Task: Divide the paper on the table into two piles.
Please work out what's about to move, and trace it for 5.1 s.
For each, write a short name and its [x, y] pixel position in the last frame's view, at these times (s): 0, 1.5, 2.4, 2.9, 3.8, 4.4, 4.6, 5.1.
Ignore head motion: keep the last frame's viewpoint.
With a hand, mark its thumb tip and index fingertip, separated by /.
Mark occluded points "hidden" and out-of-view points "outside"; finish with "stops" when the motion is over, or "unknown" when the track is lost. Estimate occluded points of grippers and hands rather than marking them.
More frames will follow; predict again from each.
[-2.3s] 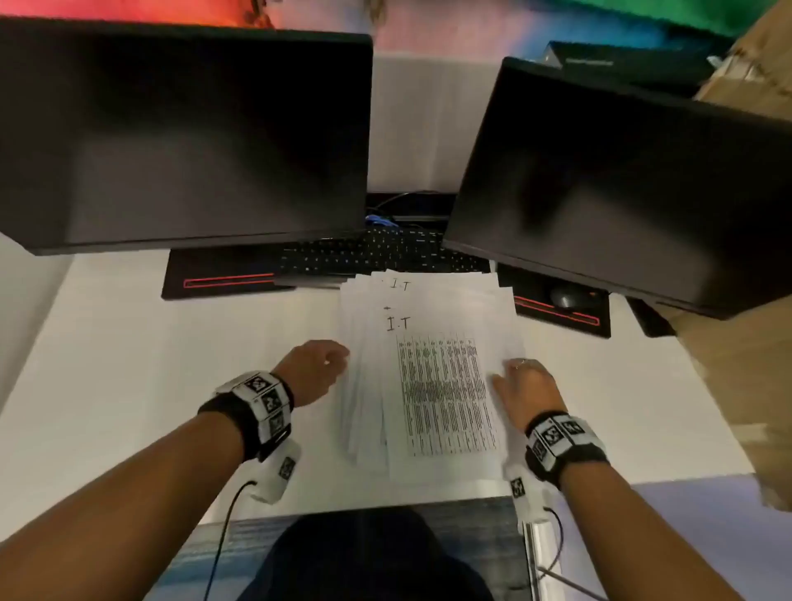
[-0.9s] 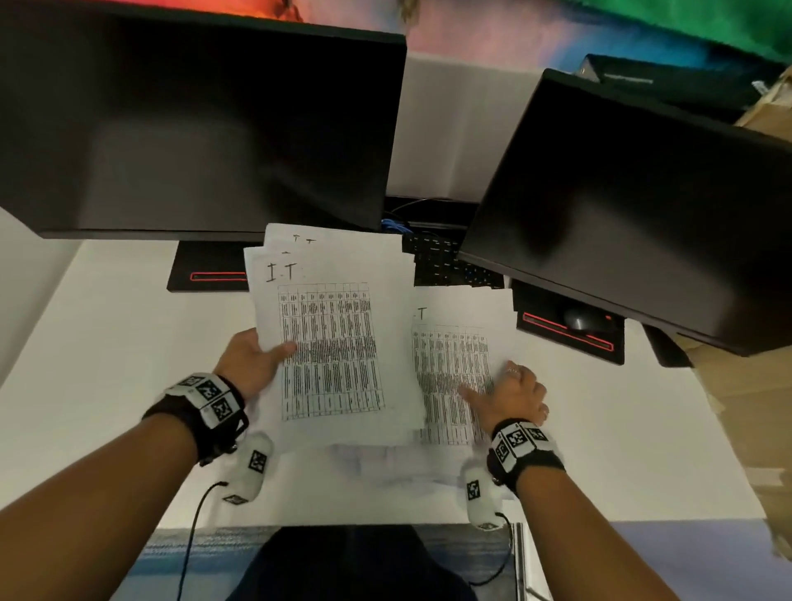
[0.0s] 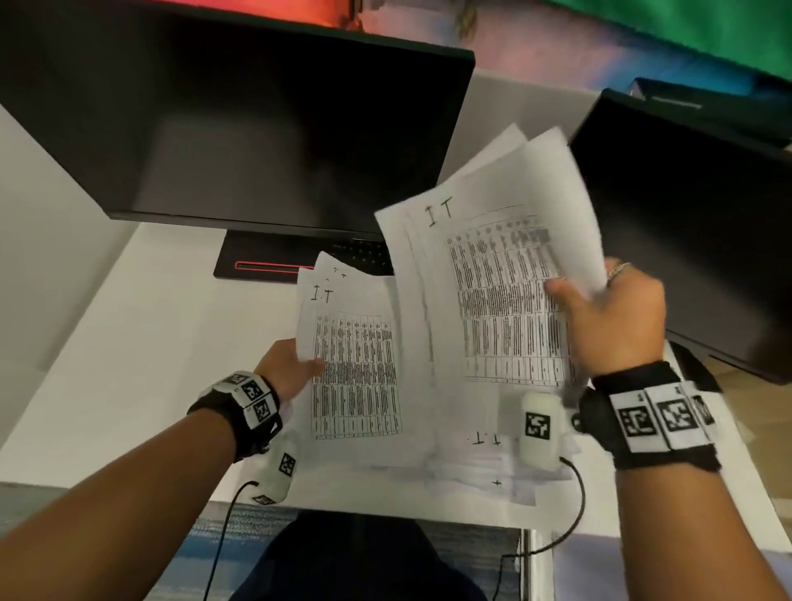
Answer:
stack of printed paper sheets: [353, 369] [344, 357] [380, 367] [414, 236] [409, 269] [342, 337] [340, 337] [337, 355]
stack of printed paper sheets: [501, 285] [454, 362] [503, 366] [503, 366] [478, 376] [481, 374] [471, 374] [463, 375]
left hand: [326, 359]/[322, 353] [301, 359]/[303, 351] [332, 336]/[321, 344] [324, 274]/[332, 256] [338, 284]/[336, 285] [294, 335]/[287, 347] [292, 335]/[287, 342] [291, 351]/[283, 360]
right hand: [549, 279]/[567, 276] [486, 388]/[519, 375] [438, 367]/[467, 346] [456, 293]/[480, 265] [446, 385]/[522, 368] [497, 385]/[528, 380] [478, 394]/[534, 377] [468, 392]/[534, 367]

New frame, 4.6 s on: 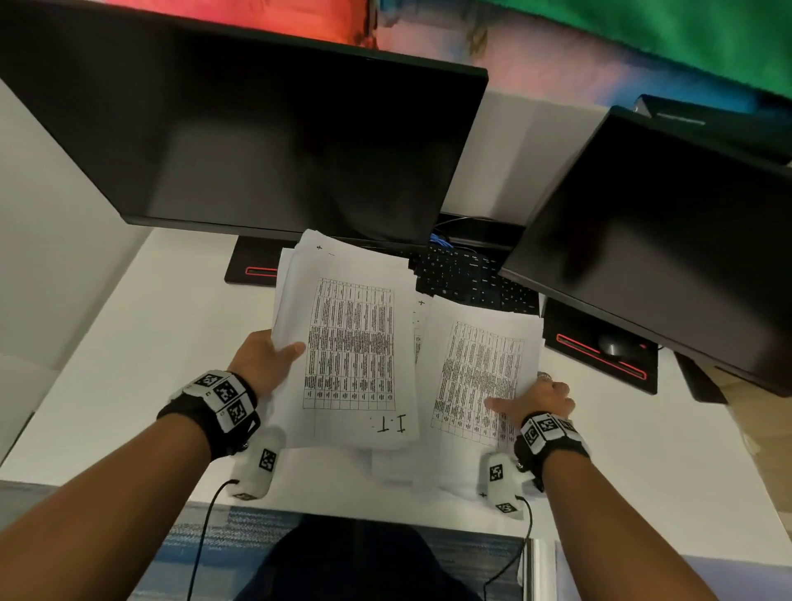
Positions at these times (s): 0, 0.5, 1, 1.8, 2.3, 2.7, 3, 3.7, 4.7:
stack of printed paper sheets: [349, 343] [346, 361] [340, 363] [340, 364] [335, 371] [370, 378] [371, 377] [363, 377] [391, 377]
stack of printed paper sheets: [478, 382] [469, 383] [460, 384] [472, 345] [500, 380] [477, 395] [476, 398] [501, 321] [514, 367]
left hand: [302, 340]/[297, 348] [300, 356]/[292, 365] [294, 359]/[285, 369] [293, 364]/[285, 373] [295, 325]/[296, 352] [308, 363]/[306, 362] [321, 375]/[306, 358] [313, 375]/[299, 358] [315, 333]/[306, 349]
right hand: [485, 402]/[540, 386] [475, 400]/[540, 376] [459, 396]/[530, 385] [520, 312]/[526, 318] [446, 371]/[447, 357] [480, 382]/[529, 371] [480, 395]/[528, 397] [564, 278]/[566, 275] [453, 361]/[482, 350]

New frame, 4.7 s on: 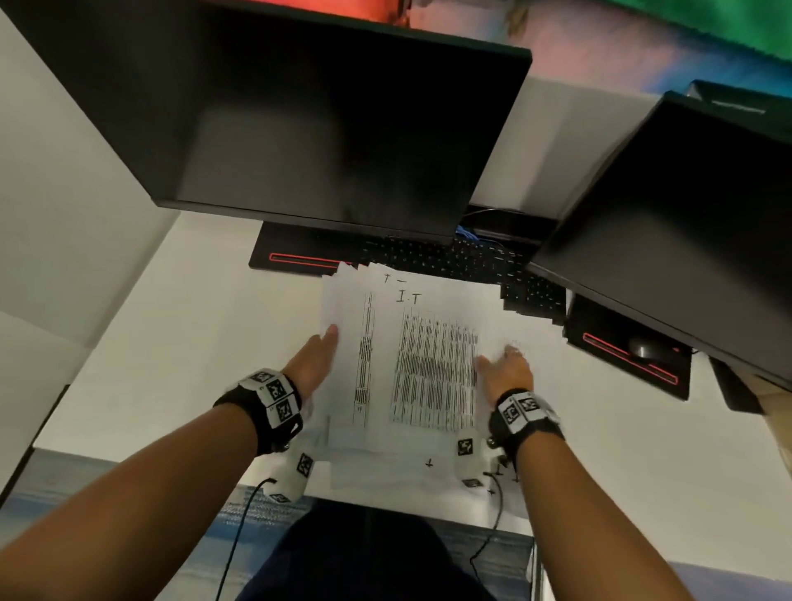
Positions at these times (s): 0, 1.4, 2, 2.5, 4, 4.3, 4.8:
stack of printed paper sheets: [411, 369] [383, 288] [354, 367] [365, 368] [424, 291] [419, 307] [431, 296]
stack of printed paper sheets: [538, 366] [490, 394] [475, 384] [530, 277] [450, 426] stops
left hand: [337, 322]/[327, 337] [334, 279]/[329, 266] [313, 349]/[301, 352] [331, 353]/[318, 355] [369, 297]/[357, 257] [373, 315]/[359, 278] [369, 302]/[367, 293]
right hand: [475, 356]/[505, 346] [481, 396]/[553, 392] [503, 378]/[520, 376] [609, 247]/[615, 240] [472, 316]/[500, 285] [456, 327]/[481, 300] [481, 337]/[532, 303]

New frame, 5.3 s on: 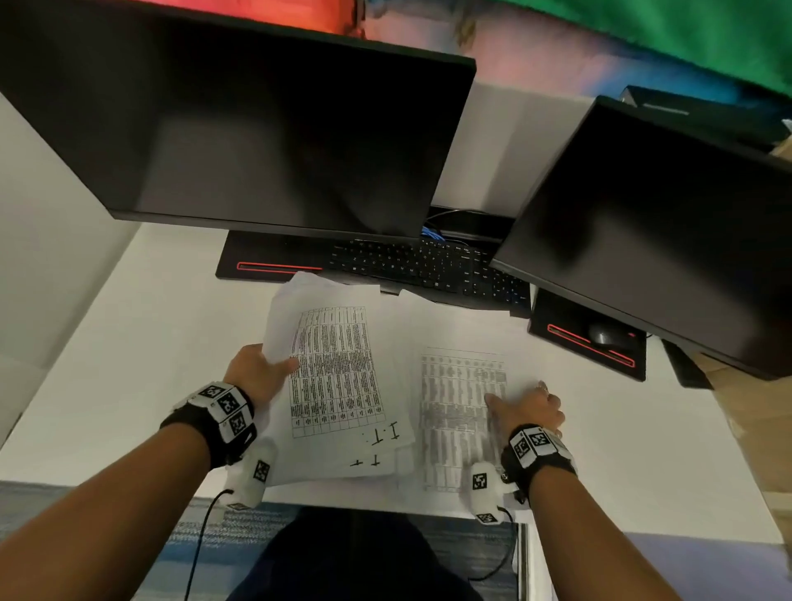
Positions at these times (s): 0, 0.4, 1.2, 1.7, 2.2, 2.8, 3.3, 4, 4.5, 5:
stack of printed paper sheets: [338, 374] [332, 374] [329, 374] [330, 376] [346, 374] [348, 376] [341, 374] [373, 374] [369, 309] [380, 315]
stack of printed paper sheets: [460, 406] [449, 406] [446, 408] [461, 315] [456, 389] [458, 400] [506, 263] [416, 408] stops
left hand: [298, 359]/[284, 365] [293, 356]/[279, 368] [292, 357]/[276, 367] [299, 362]/[282, 373] [301, 365]/[293, 362] [298, 366]/[287, 370] [299, 366]/[287, 371] [300, 336]/[288, 350] [310, 323]/[307, 299] [329, 325]/[291, 280]
right hand: [488, 396]/[540, 387] [475, 396]/[518, 382] [472, 395]/[502, 392] [518, 299]/[526, 293] [458, 372]/[499, 365] [487, 385]/[503, 382] [570, 252]/[580, 236] [437, 361]/[459, 343] [405, 326]/[449, 317] [415, 326]/[447, 282]

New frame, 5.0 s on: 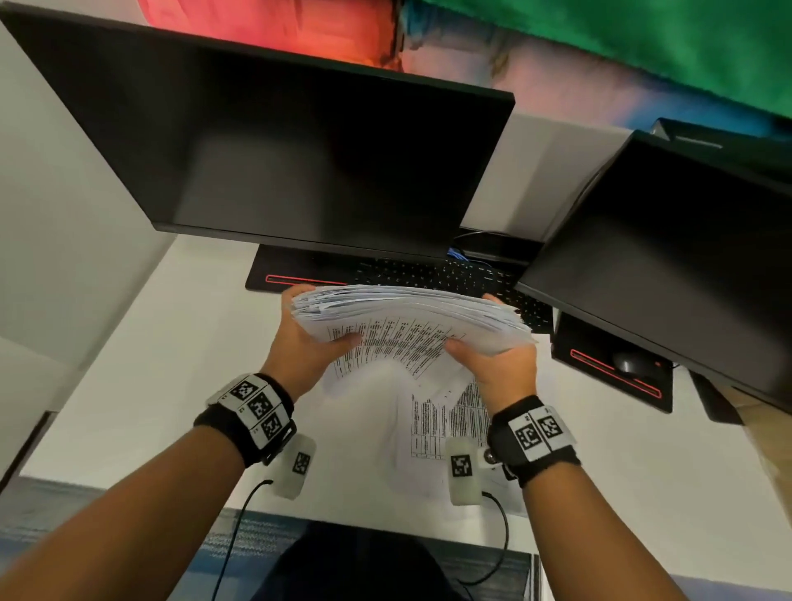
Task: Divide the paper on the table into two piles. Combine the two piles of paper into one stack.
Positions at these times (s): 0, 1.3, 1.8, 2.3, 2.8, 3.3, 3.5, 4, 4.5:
stack of printed paper sheets: [408, 335] [353, 392] [348, 391] [340, 388] [413, 401] [402, 396] [405, 396] [403, 393] [411, 386]
stack of printed paper sheets: [445, 427] [462, 394] [451, 385] [488, 308] hidden hidden hidden hidden hidden
left hand: [358, 342]/[322, 296] [317, 367]/[295, 376] [314, 365]/[290, 373] [313, 364]/[288, 375] [337, 353]/[324, 364] [363, 363]/[330, 367] [368, 337]/[334, 337] [368, 343]/[347, 344] [390, 334]/[373, 294]
right hand: [444, 347]/[476, 305] [461, 401]/[509, 407] [444, 413]/[468, 414] [550, 306]/[559, 298] [477, 388]/[502, 361] [456, 405]/[486, 384] [458, 370]/[489, 349] [445, 397]/[477, 368] [445, 391]/[477, 367]

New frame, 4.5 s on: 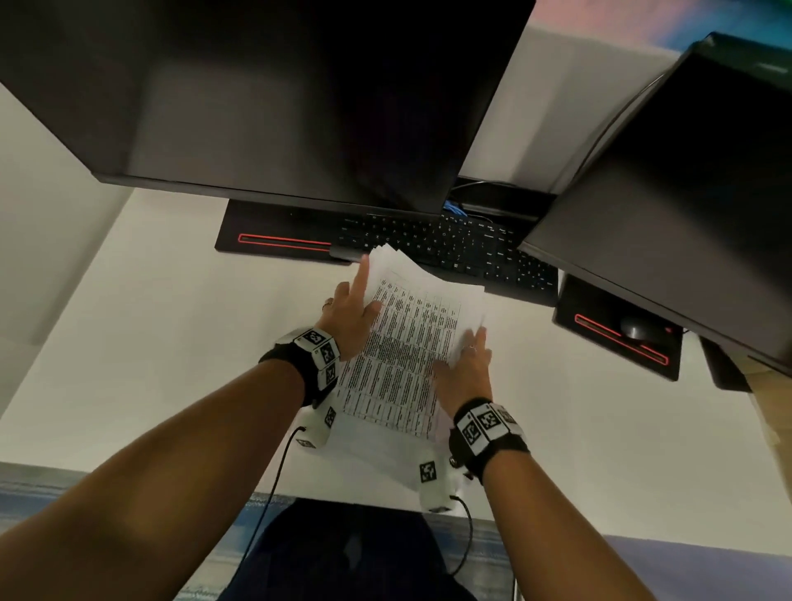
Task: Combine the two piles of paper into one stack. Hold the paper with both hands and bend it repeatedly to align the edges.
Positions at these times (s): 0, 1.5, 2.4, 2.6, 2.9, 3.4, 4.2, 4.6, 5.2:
stack of printed paper sheets: [401, 357] [433, 324] [437, 330] [437, 328] [434, 325] [441, 326] [436, 326] [444, 319] [452, 327]
left hand: [378, 301]/[358, 256] [365, 242]/[348, 220] [384, 226]/[381, 216] [365, 214]/[374, 218] [377, 257]/[341, 201] [393, 308]/[361, 249] [362, 214]/[367, 205] [404, 306]/[387, 242] [376, 245]/[364, 223]
right hand: [438, 361]/[474, 334] [500, 319]/[536, 287] [546, 290]/[563, 294] [539, 298]/[576, 285] [501, 317]/[531, 303] [493, 325]/[551, 296] [522, 296]/[559, 274] [492, 316]/[541, 278] [555, 294]/[573, 290]

